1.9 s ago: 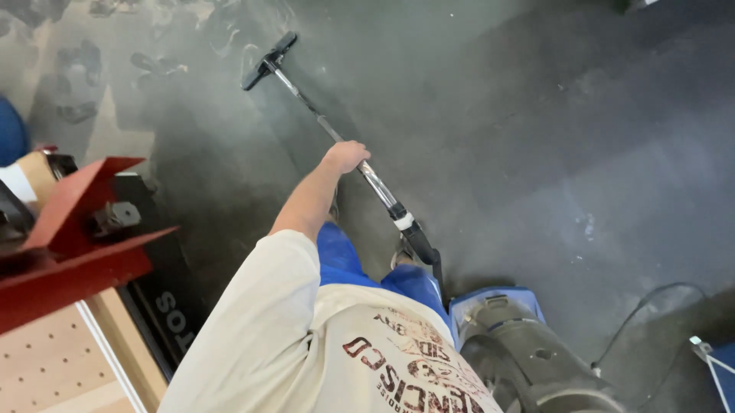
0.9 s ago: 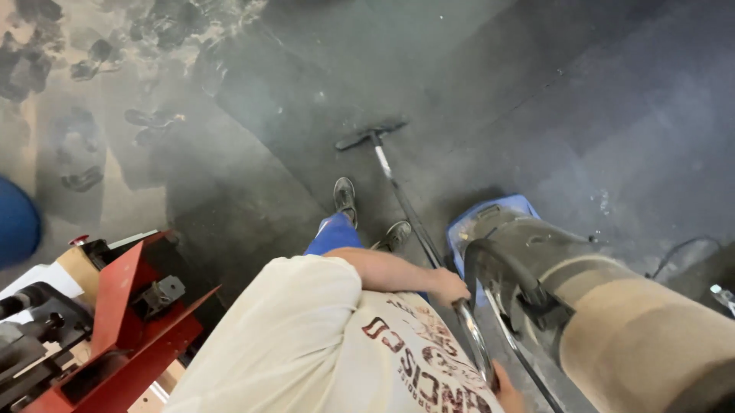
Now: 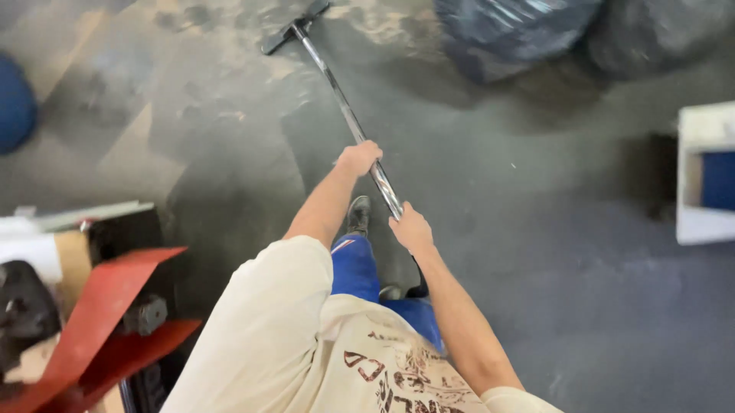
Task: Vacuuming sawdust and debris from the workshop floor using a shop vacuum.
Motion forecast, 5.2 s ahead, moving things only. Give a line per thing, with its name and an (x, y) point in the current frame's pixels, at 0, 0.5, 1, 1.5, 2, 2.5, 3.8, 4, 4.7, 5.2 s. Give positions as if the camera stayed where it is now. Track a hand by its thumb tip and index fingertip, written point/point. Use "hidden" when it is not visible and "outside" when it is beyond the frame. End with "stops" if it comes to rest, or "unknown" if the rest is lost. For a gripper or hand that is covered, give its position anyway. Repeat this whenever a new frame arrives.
chrome vacuum wand with black floor nozzle and hose: (349, 118) (363, 172) (492, 242) (307, 229) (370, 268) (495, 273) (346, 222) (264, 191) outside (159, 156)
left hand: (372, 167)/(378, 163) (401, 198)/(406, 190) (549, 286)/(553, 280) (352, 238)/(353, 232) (417, 270)/(420, 264) (553, 295)/(551, 288) (399, 236)/(397, 231) (315, 193)/(315, 191) (66, 181)/(51, 161) (212, 171)/(219, 167)
right hand: (393, 222)/(403, 218) (448, 250)/(456, 237) (618, 335)/(615, 305) (406, 270)/(408, 256) (499, 297)/(500, 291) (657, 317)/(638, 283) (459, 272)/(464, 254) (358, 214)/(364, 210) (67, 175)/(79, 171) (237, 184)/(247, 174)

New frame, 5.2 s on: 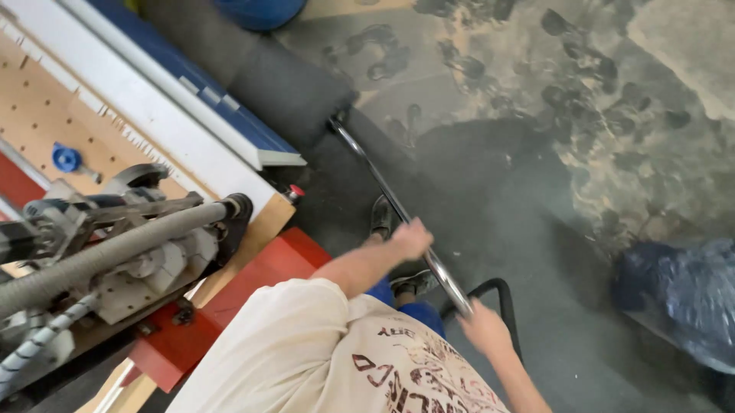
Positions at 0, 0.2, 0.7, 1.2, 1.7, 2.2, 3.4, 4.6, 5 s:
chrome vacuum wand with black floor nozzle and hose: (400, 211) (452, 280) (464, 224) (357, 92) (487, 212) (592, 305) (492, 106) (707, 268) outside
left hand: (418, 247)/(423, 244) (469, 331)/(472, 325) (474, 270)/(476, 268) (373, 120)/(376, 113) (503, 256)/(494, 255) (595, 368)/(596, 354) (478, 136)/(487, 135) (655, 289)/(661, 293) outside
right hand: (458, 317)/(470, 314) outside (494, 347)/(506, 355) (395, 157)/(407, 153) (539, 325)/(553, 328) outside (529, 191)/(529, 195) (652, 334)/(637, 344) outside/(730, 195)

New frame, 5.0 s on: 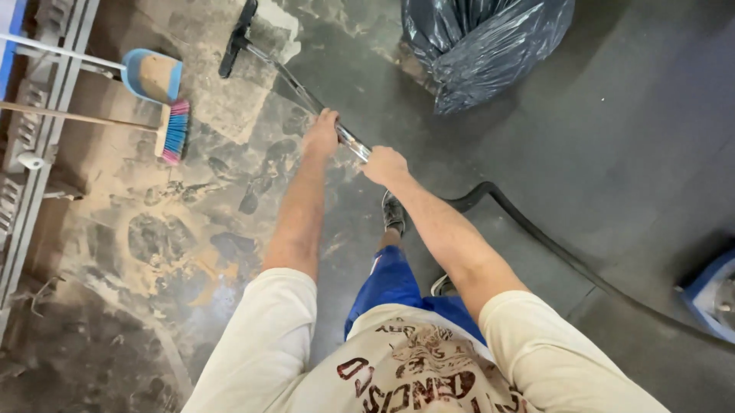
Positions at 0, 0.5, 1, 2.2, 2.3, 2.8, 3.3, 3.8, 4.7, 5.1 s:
chrome vacuum wand with black floor nozzle and hose: (312, 103) (391, 196) (508, 320) (358, 297) (396, 307) (546, 370) (359, 341) (286, 368) outside (541, 351)
left hand: (334, 137)/(337, 115) (416, 222)/(421, 212) (537, 360)/(541, 353) (396, 301)/(397, 286) (434, 315)/(435, 299) outside/(587, 399) (395, 342)/(394, 330) (317, 360)/(315, 347) outside (597, 383)/(588, 369)
right hand: (359, 166)/(372, 163) (460, 276)/(473, 270) outside (445, 364)/(461, 348) (494, 382)/(511, 368) outside (444, 398)/(458, 382) (348, 395)/(356, 381) outside outside

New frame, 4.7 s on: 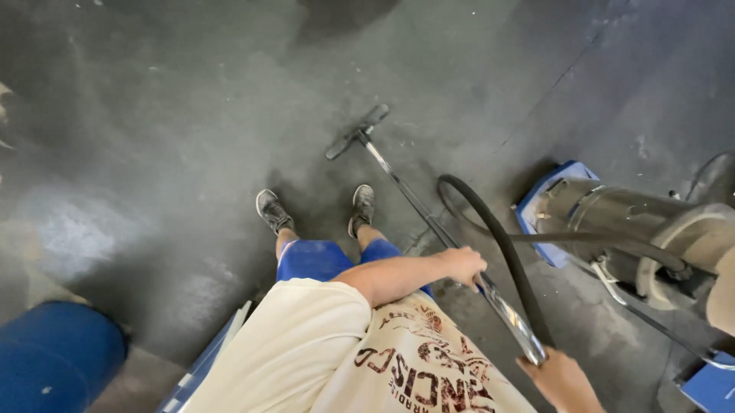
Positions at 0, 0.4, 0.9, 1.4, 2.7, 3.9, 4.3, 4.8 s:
chrome vacuum wand with black floor nozzle and hose: (446, 239) (361, 176) (64, 198) outside (38, 158) outside outside outside
left hand: (478, 293)/(473, 275) (409, 213)/(404, 200) (141, 188)/(130, 176) (41, 261)/(13, 254) (110, 126)/(108, 124) (10, 165)/(5, 156) outside outside
right hand: (517, 360)/(531, 365) (455, 255)/(473, 258) (144, 212)/(165, 198) (30, 267)/(43, 248) (56, 124)/(84, 105) outside/(16, 195) outside outside

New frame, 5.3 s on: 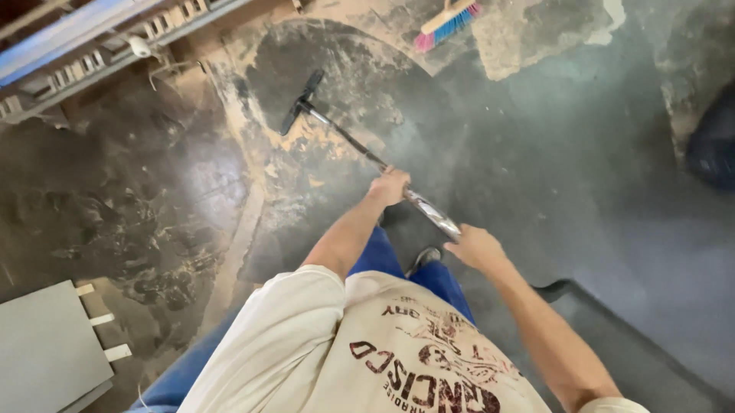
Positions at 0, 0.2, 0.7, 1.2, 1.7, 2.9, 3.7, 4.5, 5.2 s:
chrome vacuum wand with black floor nozzle and hose: (381, 165) (424, 206) (454, 272) (274, 178) (309, 225) (366, 244) (296, 264) (530, 334) (333, 157)
left hand: (407, 196)/(409, 181) (450, 236)/(451, 224) (482, 308)/(484, 302) (307, 200)/(308, 186) (351, 241)/(347, 225) (405, 268)/(402, 250) (333, 272)/(335, 258) (566, 387)/(564, 370) (366, 185)/(370, 174)
right hand: (447, 243)/(461, 239) (499, 303)/(511, 297) (538, 385)/(552, 386) (328, 242)/(342, 234) (382, 287)/(394, 275) (447, 314)/(459, 311) (370, 314)/(382, 301) outside (374, 223)/(391, 223)

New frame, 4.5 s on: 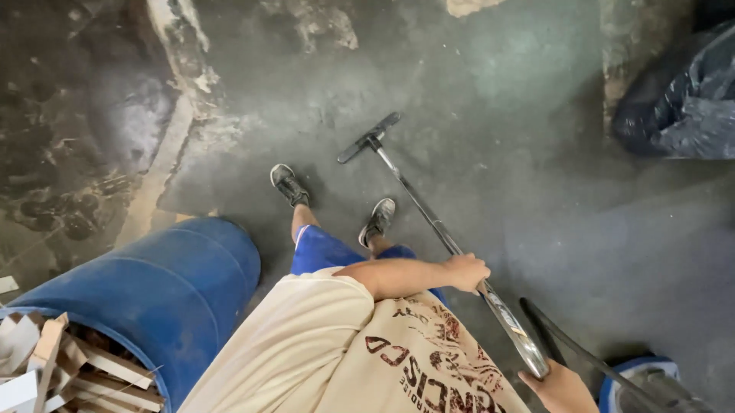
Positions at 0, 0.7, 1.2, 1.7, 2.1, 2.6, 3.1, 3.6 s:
chrome vacuum wand with black floor nozzle and hose: (452, 248) (265, 35) outside (292, 103) (400, 155) (548, 211) (692, 244) outside
left hand: (478, 296)/(479, 282) (302, 80)/(308, 68) (247, 40)/(254, 31) (313, 147)/(318, 138) (388, 157)/(391, 151) (521, 210)/(523, 202) (631, 222)/(631, 198) (722, 254)/(719, 246)
right hand: (519, 371)/(534, 373) (304, 114)/(324, 120) (247, 82)/(271, 88) (334, 192)/(350, 190) (467, 201)/(468, 201) (617, 287)/(618, 276) outside outside

